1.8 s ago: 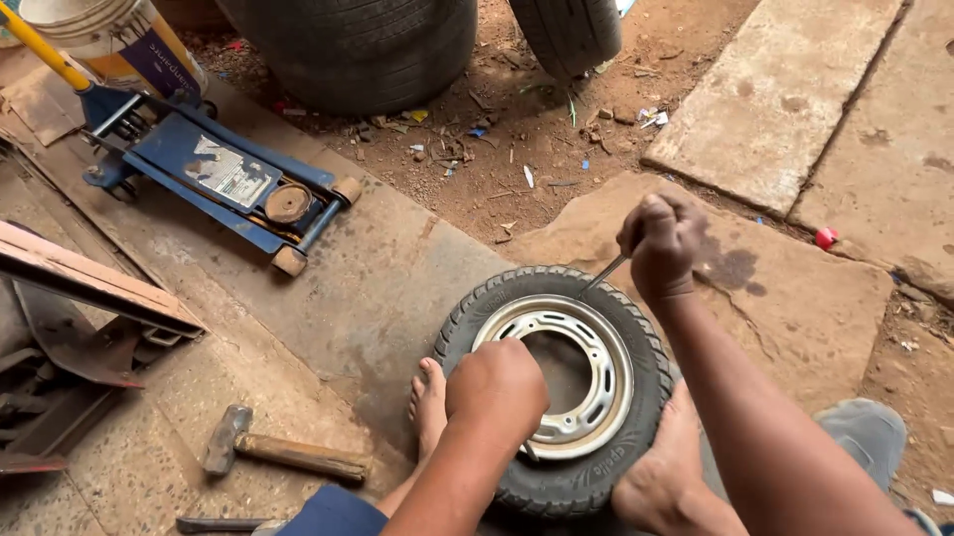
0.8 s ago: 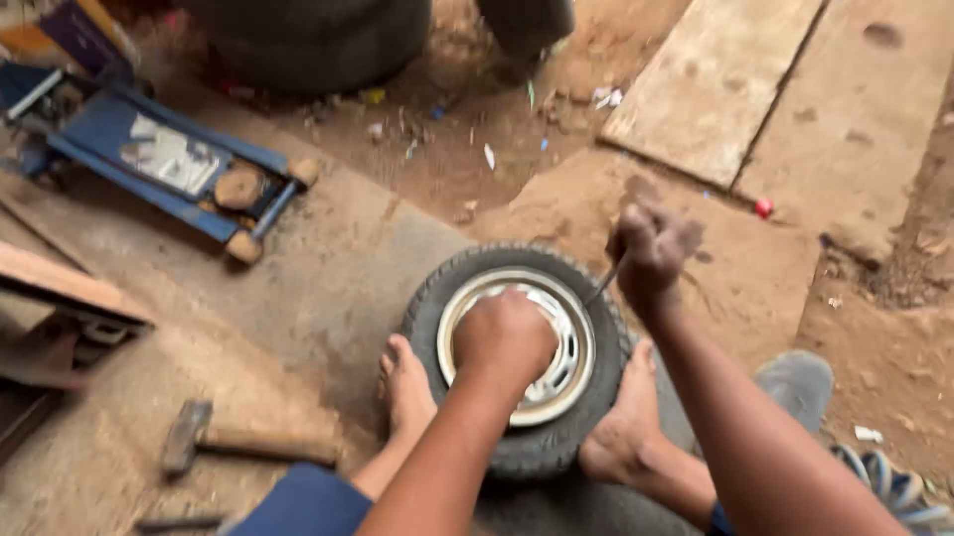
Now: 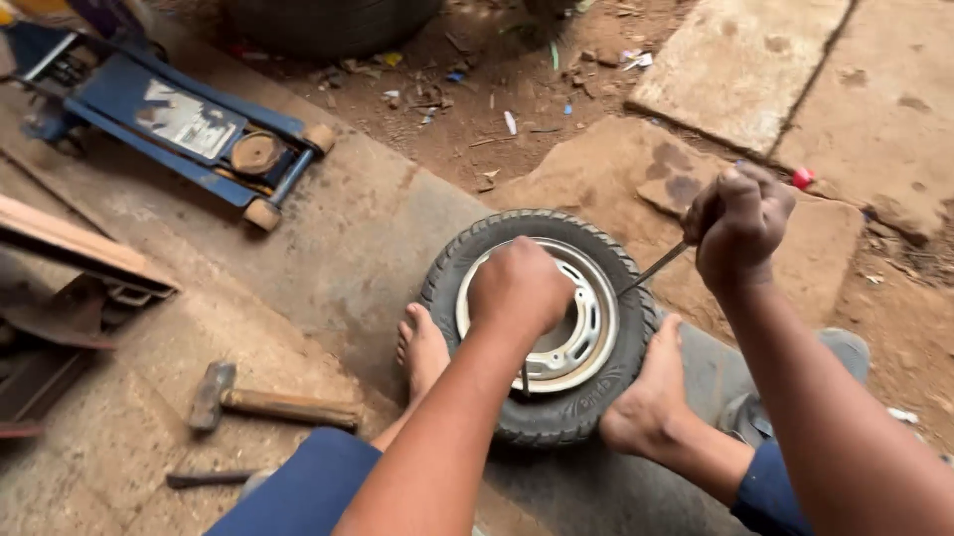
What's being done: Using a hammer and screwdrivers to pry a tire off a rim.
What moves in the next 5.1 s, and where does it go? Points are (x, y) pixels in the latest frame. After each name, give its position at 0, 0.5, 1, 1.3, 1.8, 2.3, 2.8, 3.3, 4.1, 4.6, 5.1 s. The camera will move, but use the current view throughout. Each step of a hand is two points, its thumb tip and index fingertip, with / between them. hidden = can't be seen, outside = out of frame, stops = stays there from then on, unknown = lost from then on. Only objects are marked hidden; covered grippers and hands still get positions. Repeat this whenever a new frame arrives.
blue-handled screwdriver: (523, 366) (514, 356) (506, 344) (515, 349) (526, 362) (521, 298) (511, 295) (511, 297) (509, 302) (506, 273) (502, 274)
red-handled screwdriver: (680, 249) (499, 191) (671, 302) (649, 378) (655, 381) (665, 389) (675, 474) (671, 456) (659, 447) (644, 460) (647, 445)
left hand: (543, 268)/(530, 265) (534, 259)/(526, 261) (520, 245)/(513, 246) (523, 241)/(516, 242) (545, 230)/(546, 241) (531, 187)/(524, 187) (516, 185)/(505, 189) (513, 183)/(503, 184) (519, 170)/(514, 172) (512, 155)/(509, 160) (496, 159)/(495, 163)
right hand: (731, 162)/(722, 198) (525, 118)/(520, 152) (787, 240)/(752, 288) (733, 334)/(709, 367) (748, 341)/(715, 369) (713, 374)/(697, 377) (755, 527)/(744, 495) (733, 510)/(726, 483) (694, 497)/(693, 461) (622, 315)/(613, 316) (634, 312)/(636, 321)

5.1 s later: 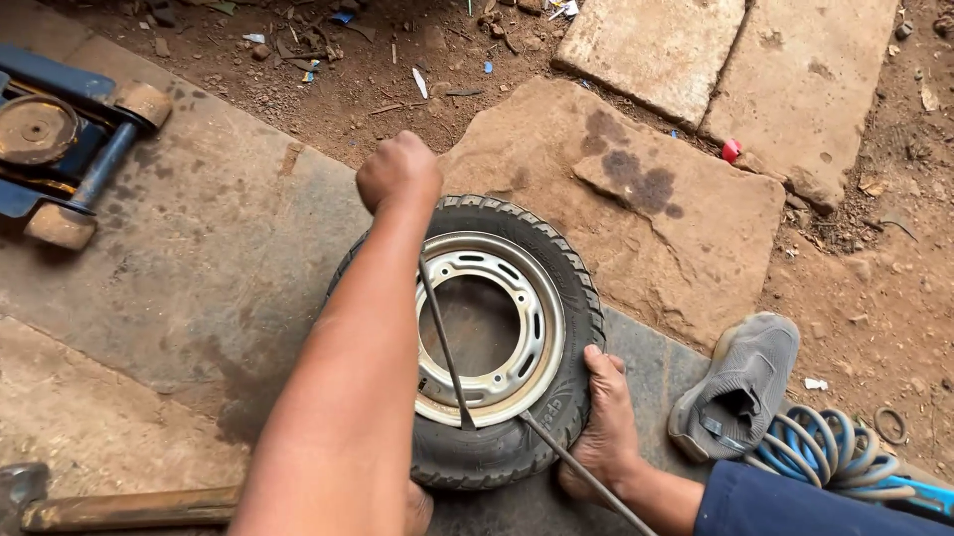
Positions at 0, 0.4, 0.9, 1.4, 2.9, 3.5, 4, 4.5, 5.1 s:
blue-handled screwdriver: (428, 290) hidden hidden hidden (444, 343) (430, 315) (427, 309) (422, 326) (398, 326)
red-handled screwdriver: (614, 500) (629, 510) (631, 508) (637, 532) (651, 520) (593, 478) (542, 425) (487, 335) (526, 291)
left hand: (412, 152)/(410, 156) (515, 153)/(522, 179) (490, 454)/(484, 449) (491, 455)/(483, 452) (456, 244)/(446, 232) (436, 190)/(428, 184) (422, 157)/(411, 177) (403, 181)/(382, 183) (380, 234)/(319, 207)
right hand: (589, 342)/(589, 349) (603, 368)/(600, 369) outside/(661, 532) outside/(654, 534) (670, 511)/(682, 504) (608, 450)/(596, 428) (489, 317)/(480, 298) (412, 209)/(400, 195) (503, 171)/(516, 173)

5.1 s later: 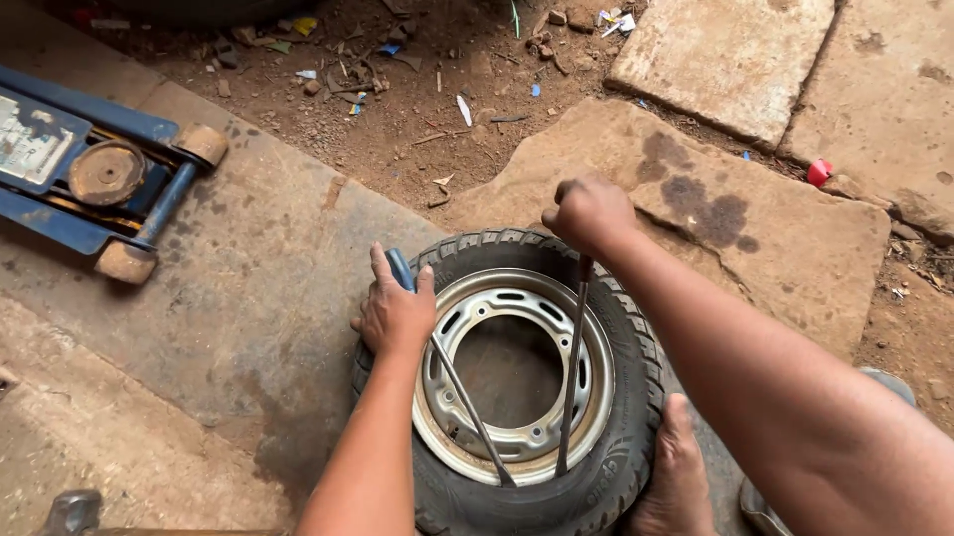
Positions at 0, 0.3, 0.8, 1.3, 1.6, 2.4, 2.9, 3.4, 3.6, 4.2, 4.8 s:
small black tire on silver rim: (507, 384) (502, 392) (508, 393) (503, 398) (504, 399) (497, 401) (502, 392) stops
blue-handled screwdriver: (444, 365) (447, 369) (460, 361) (454, 359) (454, 360) (446, 361) (450, 351) stops
red-handled screwdriver: (577, 331) (581, 344) (656, 398) (621, 368) (668, 417) (689, 456) outside outside outside outside outside
left hand: (428, 271)/(369, 245) (423, 268)/(380, 239) (443, 270)/(397, 236) (438, 270)/(393, 234) (437, 269)/(393, 234) (431, 272)/(379, 248) (437, 266)/(411, 285) (447, 278)/(413, 276) (457, 288)/(412, 267) (456, 286)/(403, 272) (457, 283)/(401, 271)
right hand: (552, 206)/(566, 207) (551, 247)/(585, 250) (707, 302)/(691, 296) (634, 238)/(654, 251) (722, 321)/(737, 348) (774, 399)/(797, 443) (656, 397)/(613, 398) (646, 407)/(625, 406) (646, 402)/(628, 398) (648, 397)/(634, 399) outside

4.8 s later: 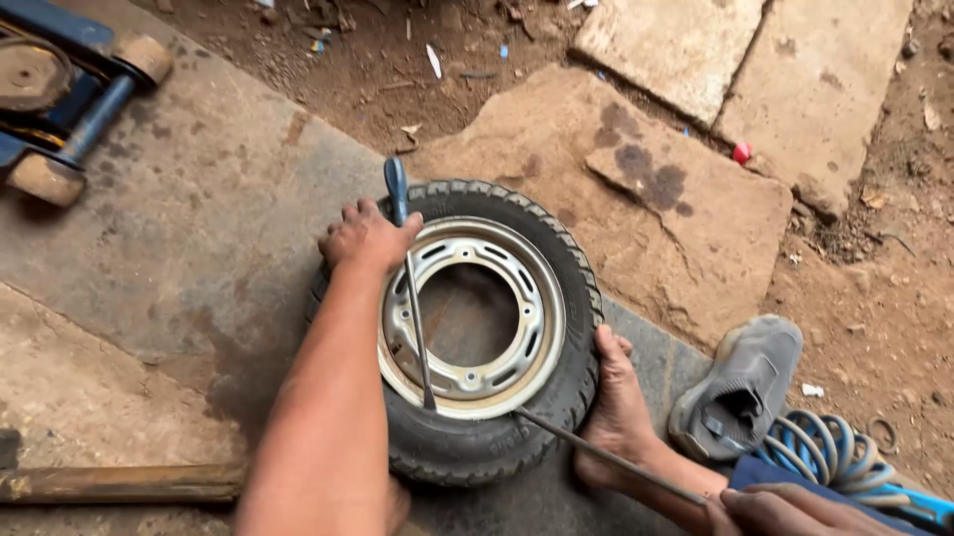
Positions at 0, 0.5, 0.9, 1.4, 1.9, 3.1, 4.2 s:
small black tire on silver rim: (462, 328) (467, 326) (460, 325) (459, 334) (467, 331) (498, 318) (482, 331)
blue-handled screwdriver: (411, 283) (415, 279) (408, 279) (408, 286) (409, 284) (456, 256) (456, 256)
red-handled screwdriver: (653, 478) (584, 412) (540, 355) (511, 284) (526, 258) (648, 368) (634, 467)
left hand: (420, 213)/(360, 198) (423, 216)/(366, 199) (416, 218)/(362, 202) (421, 246)/(362, 212) (416, 238)/(359, 210) (427, 227)/(371, 213) (423, 227)/(382, 216)
right hand: (734, 502)/(722, 476) (577, 351)/(608, 352) (440, 212)/(480, 222) (404, 143)/(430, 149) (466, 109)/(492, 131) (681, 328)/(696, 334) (704, 470)/(726, 508)

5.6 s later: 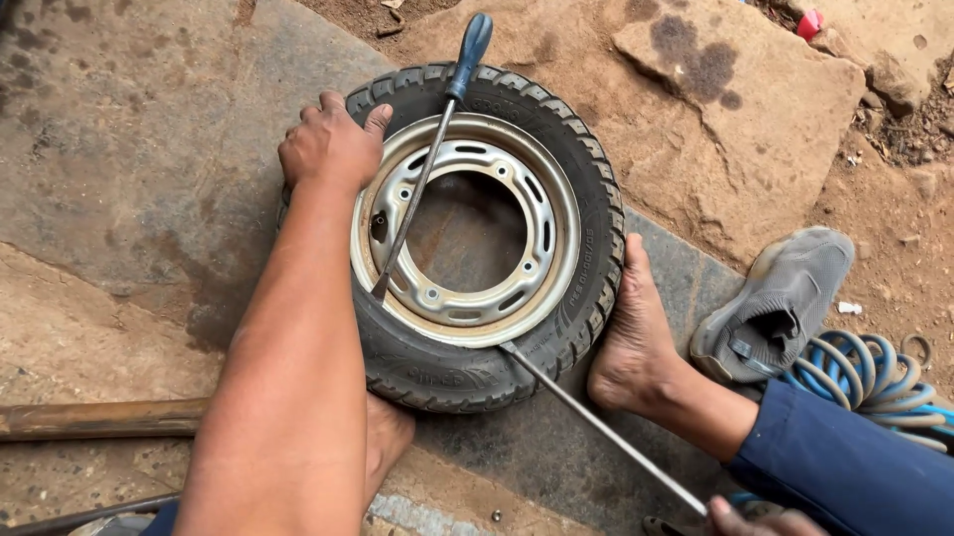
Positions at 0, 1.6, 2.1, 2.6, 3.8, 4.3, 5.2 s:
small black tire on silver rim: (459, 238) (458, 235) (453, 234) (449, 228) (451, 211) (445, 215) (456, 203)
red-handled screwdriver: hidden (663, 437) (553, 392) (512, 330) (502, 138) (509, 135) (563, 232)
left hand: (384, 110)/(321, 99) (380, 101)/(320, 90) (378, 104)/(318, 90) (369, 119)/(309, 73) (374, 137)/(298, 67) (373, 134)/(275, 81) (400, 114)/(334, 29)

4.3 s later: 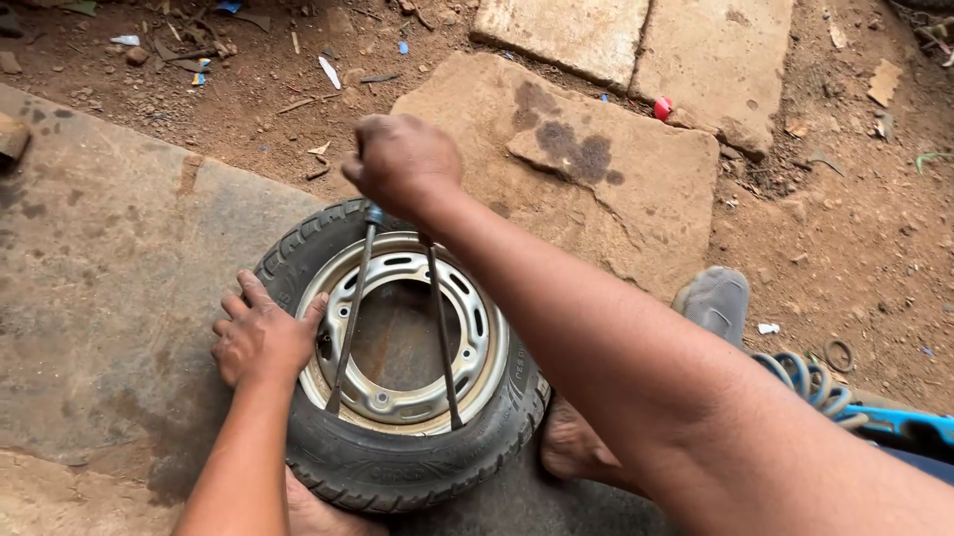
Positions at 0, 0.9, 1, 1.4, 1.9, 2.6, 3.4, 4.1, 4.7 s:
small black tire on silver rim: (400, 351) (407, 340) (409, 339) (418, 336) (409, 345) stops
red-handled screwdriver: (435, 283) (505, 346) (517, 352) (562, 376) (595, 439) (638, 496) (631, 517) (594, 473) (449, 277)
left hand: (325, 298)/(236, 273) (346, 277)/(283, 223) (350, 276)/(286, 222) (340, 311)/(258, 267) (324, 322)/(225, 295) (329, 318)/(227, 294) (326, 311)/(227, 289) (324, 314)/(229, 291) (314, 319)/(216, 294)
right hand: (353, 153)/(373, 165) (518, 241)/(564, 263) (545, 240)/(578, 264) (636, 299)/(660, 304) (671, 436)/(695, 465) (610, 402)/(600, 389) (561, 303)/(510, 325) (633, 490)/(643, 469) (370, 161)/(393, 179)

